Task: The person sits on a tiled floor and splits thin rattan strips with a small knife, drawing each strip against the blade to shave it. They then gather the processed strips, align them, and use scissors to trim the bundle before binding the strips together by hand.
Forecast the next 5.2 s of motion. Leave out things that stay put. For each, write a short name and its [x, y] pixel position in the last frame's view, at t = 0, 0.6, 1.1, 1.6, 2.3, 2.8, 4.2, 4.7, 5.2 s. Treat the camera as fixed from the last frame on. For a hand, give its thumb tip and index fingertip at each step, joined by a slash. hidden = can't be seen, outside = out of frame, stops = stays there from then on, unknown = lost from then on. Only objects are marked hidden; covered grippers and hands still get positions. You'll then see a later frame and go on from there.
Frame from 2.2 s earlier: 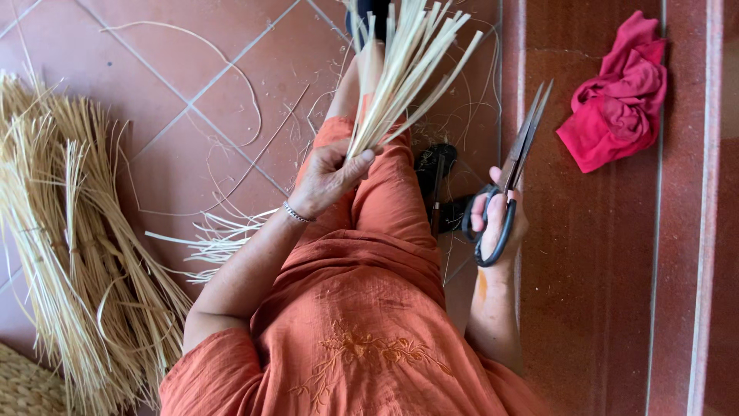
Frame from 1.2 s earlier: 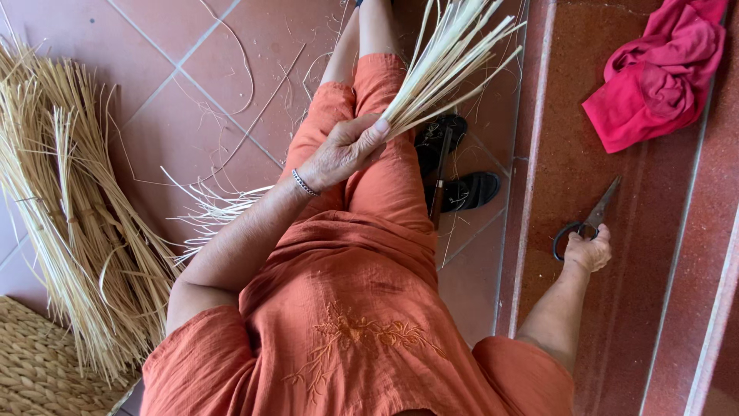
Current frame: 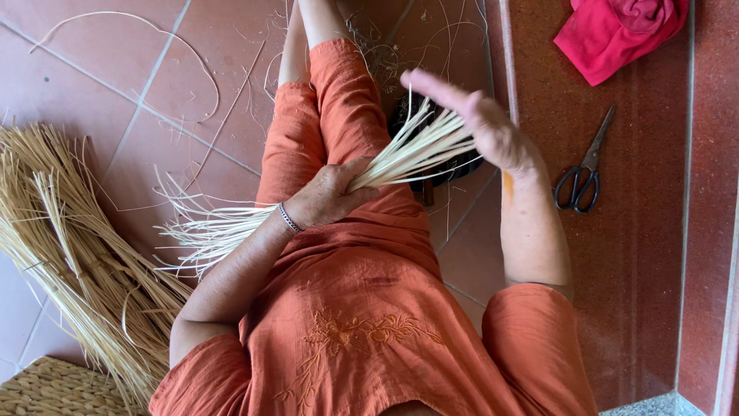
small bundle of pale rattan strips: [337, 188] [315, 156] [322, 162] [289, 152] [285, 150] [264, 148] [274, 127] [285, 133] [273, 143]
left hand: [377, 194]/[375, 178] [356, 138]/[346, 113] [361, 133]/[334, 63] [275, 44]/[299, 4] [281, 45]/[290, 13] [285, 43]/[283, 14] [249, 35]/[291, 10] [254, 49]/[296, 27] [313, 137]/[312, 138]
right hand: [484, 100]/[425, 69] [509, 102]/[474, 76] [395, 98]/[371, 85] [357, 52]/[312, 19] [308, 27]/[281, 11] [302, 51]/[275, 31] [322, 8]/outside [405, 43]/[358, 22] [424, 6]/outside

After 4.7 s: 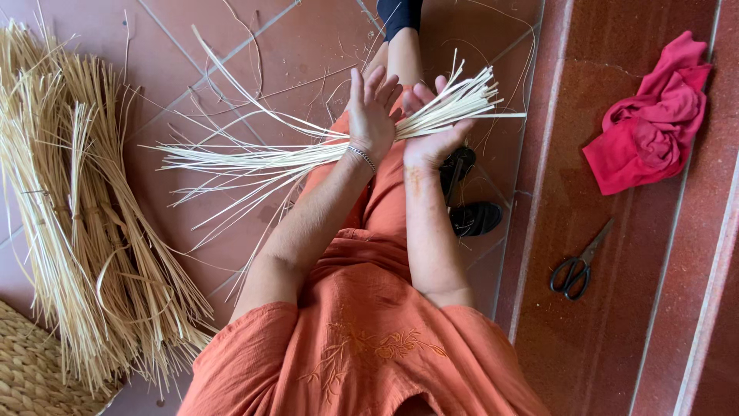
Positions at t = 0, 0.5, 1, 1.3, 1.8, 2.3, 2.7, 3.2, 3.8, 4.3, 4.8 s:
small bundle of pale rattan strips: [344, 148] [337, 153] [354, 160] [354, 167] [374, 156] [385, 148] [375, 144] [355, 140] [364, 130] [344, 129] [371, 148]
left hand: [350, 71]/[384, 65] [373, 160]/[366, 161] [381, 165]/[380, 168] [382, 174]/[381, 169] [392, 167]/[380, 159] [398, 105]/[394, 87] [368, 94]/[385, 89] [339, 79]/[374, 77] [338, 85]/[382, 89] [329, 73]/[376, 70] [313, 85]/[347, 73]
right hand: [478, 111]/[441, 81] [508, 89]/[466, 63] [471, 118]/[468, 123] [519, 90]/[517, 100] [421, 128]/[404, 113] [428, 120]/[403, 92] [405, 106]/[391, 80] [375, 103]/[365, 74] [388, 87]/[400, 58] [355, 105]/[358, 61] [439, 111]/[392, 89]

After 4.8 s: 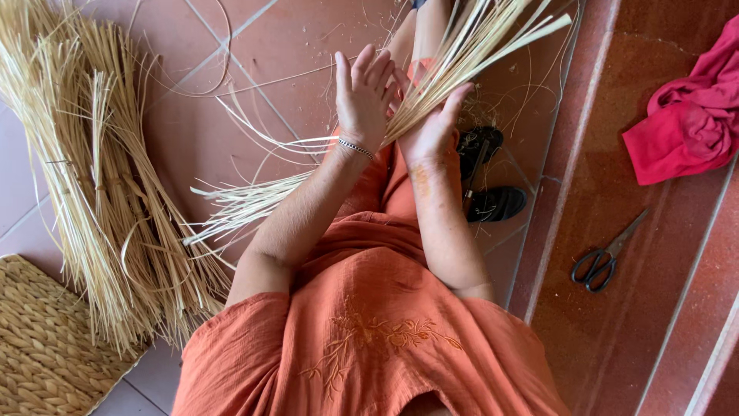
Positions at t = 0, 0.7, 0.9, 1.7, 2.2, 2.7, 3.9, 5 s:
small bundle of pale rattan strips: [395, 127] [384, 134] [379, 131] [407, 118] [396, 105] [388, 97] [419, 123] [416, 136]
left hand: [337, 58]/[373, 45] [383, 164]/[375, 127] [385, 140]/[378, 141] [404, 84]/[425, 70] [388, 60]/[409, 58] [386, 43]/[412, 68] [377, 52]/[393, 51] [395, 160]/[397, 141]
right hand: [472, 90]/[420, 63] [425, 96]/[407, 68] [454, 97]/[418, 62] [437, 103]/[409, 69] [422, 75]/[399, 55] [422, 72]/[396, 51] [473, 92]/[442, 83] [498, 89]/[495, 64]

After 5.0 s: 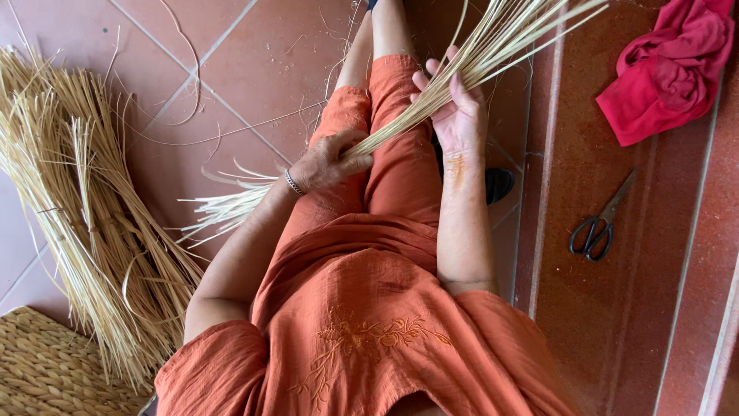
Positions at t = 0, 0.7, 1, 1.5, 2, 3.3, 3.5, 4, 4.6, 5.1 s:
small bundle of pale rattan strips: [387, 132] [366, 126] [366, 136] [352, 143] [318, 139] [312, 136] [321, 136] [341, 141] [365, 142] [366, 135]
left hand: [369, 159]/[370, 140] [351, 144]/[347, 140] [347, 153]/[342, 151] [338, 160]/[336, 161] [311, 163]/[307, 173] [307, 158]/[303, 168] [315, 160]/[312, 166] [332, 170]/[330, 168] [335, 164]/[341, 182] [333, 161]/[339, 179]
right hand: [459, 74]/[453, 50] [468, 84]/[449, 87] [456, 89]/[472, 74] [557, 82]/[549, 82] [620, 83]/[644, 74] [659, 128]/[675, 129] [554, 126]/[581, 109] [447, 117]/[460, 91] [431, 103]/[433, 111] [439, 109]/[437, 108]

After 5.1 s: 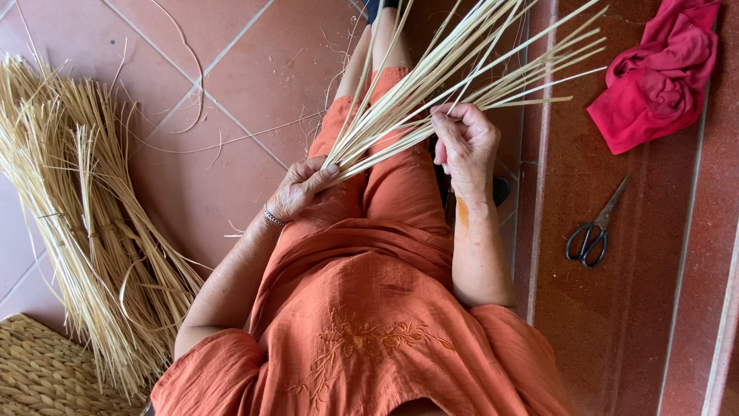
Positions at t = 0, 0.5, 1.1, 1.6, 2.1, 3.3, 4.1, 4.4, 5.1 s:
small bundle of pale rattan strips: [365, 141] [373, 143] [378, 145] [360, 144] [351, 139] [395, 148] [331, 140] [338, 137] [341, 136]
left hand: [333, 166]/[338, 184] [341, 174]/[340, 189] [343, 178]/[342, 185] [344, 173]/[343, 172] [340, 161]/[341, 165] [321, 133]/[323, 107] [251, 122]/[295, 85] [253, 124]/[305, 93] [277, 119]/[302, 89]
right hand: [434, 115]/[433, 114] [454, 121]/[448, 119] [454, 117]/[450, 117] [479, 124]/[486, 114] [534, 132]/[524, 126] [382, 152]/[385, 133] [285, 131]/[307, 80] [279, 110]/[298, 83] [284, 121]/[280, 90]

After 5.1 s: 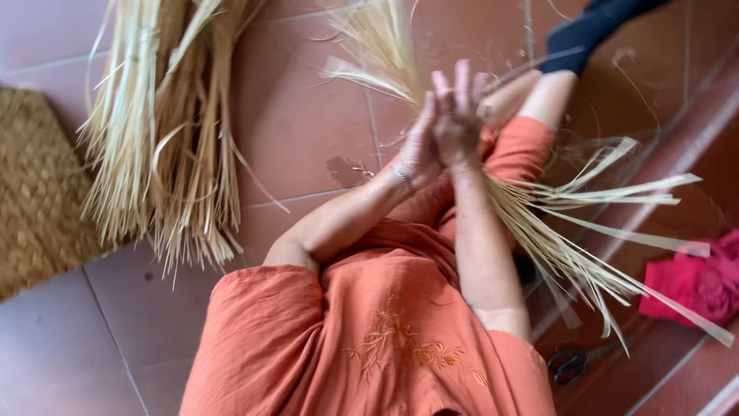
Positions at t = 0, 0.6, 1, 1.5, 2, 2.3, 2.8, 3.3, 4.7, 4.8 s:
small bundle of pale rattan strips: [462, 150] [441, 141] [430, 144] [442, 148] [440, 153] [438, 146] [455, 160] [439, 162] [451, 149] [443, 158]
left hand: [426, 99]/[455, 86] [410, 74]/[441, 66] [398, 71]/[427, 65] [389, 98]/[417, 85] [382, 93]/[414, 88] [389, 85]/[391, 70] [328, 74]/[380, 55] [316, 85]/[362, 47] [327, 78]/[379, 52] [320, 78]/[370, 46]
right hand: [429, 104]/[439, 74] [432, 97]/[437, 70] [410, 104]/[410, 70] [402, 107]/[414, 77] [400, 107]/[407, 80] [401, 108]/[411, 120] [404, 127]/[418, 126] [342, 108]/[365, 54] [348, 92]/[368, 47] [346, 91]/[368, 45]

